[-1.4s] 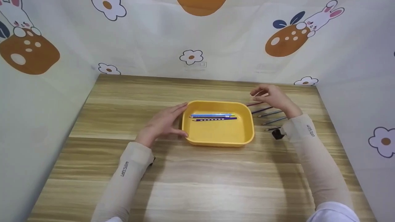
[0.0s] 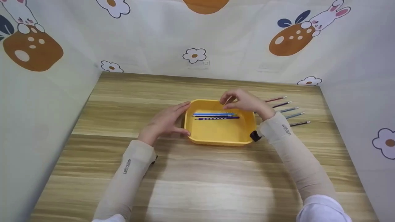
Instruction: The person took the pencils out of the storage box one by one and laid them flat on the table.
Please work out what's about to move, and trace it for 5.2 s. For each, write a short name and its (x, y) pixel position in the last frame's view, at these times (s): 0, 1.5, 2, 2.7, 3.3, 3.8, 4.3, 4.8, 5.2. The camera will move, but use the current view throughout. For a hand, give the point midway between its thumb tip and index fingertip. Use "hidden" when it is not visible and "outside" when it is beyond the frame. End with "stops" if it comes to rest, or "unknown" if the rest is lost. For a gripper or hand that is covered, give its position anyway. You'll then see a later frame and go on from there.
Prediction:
purple pencil with white dots: (217, 118) (220, 121) (220, 123) (218, 119) (227, 114) (250, 113) (272, 122) (282, 127) (289, 131)
right hand: (220, 107) (217, 123) (221, 123) (216, 121) (226, 117) (248, 116) (269, 125) (282, 130) (290, 133)

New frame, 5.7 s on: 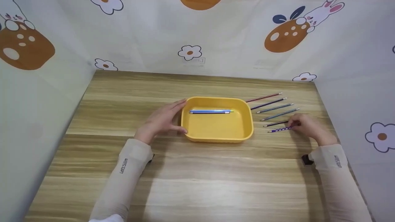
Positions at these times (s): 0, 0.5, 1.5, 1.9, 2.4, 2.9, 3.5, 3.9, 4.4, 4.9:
right hand: (288, 130) (286, 129) (287, 129) (284, 122) (278, 114) (260, 107) (236, 102) (221, 105) (210, 111) (207, 120)

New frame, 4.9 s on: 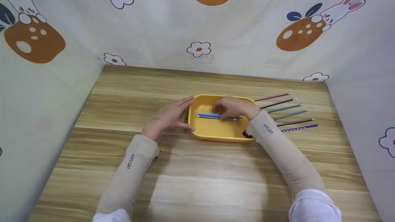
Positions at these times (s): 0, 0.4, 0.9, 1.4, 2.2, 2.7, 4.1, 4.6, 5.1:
light blue pencil: (220, 115) (219, 120) (221, 117) (224, 111) (249, 91) (261, 89) (266, 93) stops
right hand: (214, 118) (215, 122) (216, 119) (219, 112) (244, 93) (256, 90) (260, 94) (260, 93) (261, 91)

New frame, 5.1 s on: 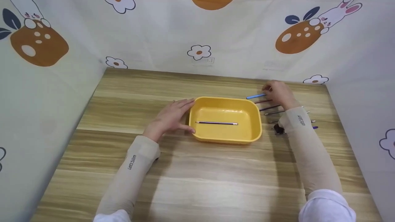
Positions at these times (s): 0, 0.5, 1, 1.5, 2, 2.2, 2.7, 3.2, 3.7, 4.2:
navy and silver striped pencil: (217, 123) (217, 123) (217, 123) (217, 123) (217, 123) (217, 123) (216, 124) (217, 127) (221, 124) (237, 114)
right hand: (261, 93) (259, 92) (250, 96) (238, 107) (232, 118) (231, 123) (232, 125) (232, 121) (235, 114) (255, 105)

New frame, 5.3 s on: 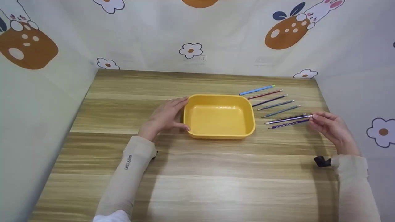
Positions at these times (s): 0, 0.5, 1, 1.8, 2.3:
navy and silver striped pencil: (289, 120) (292, 126) (292, 132) stops
right hand: (311, 117) (313, 124) (313, 128) (308, 127) (308, 128)

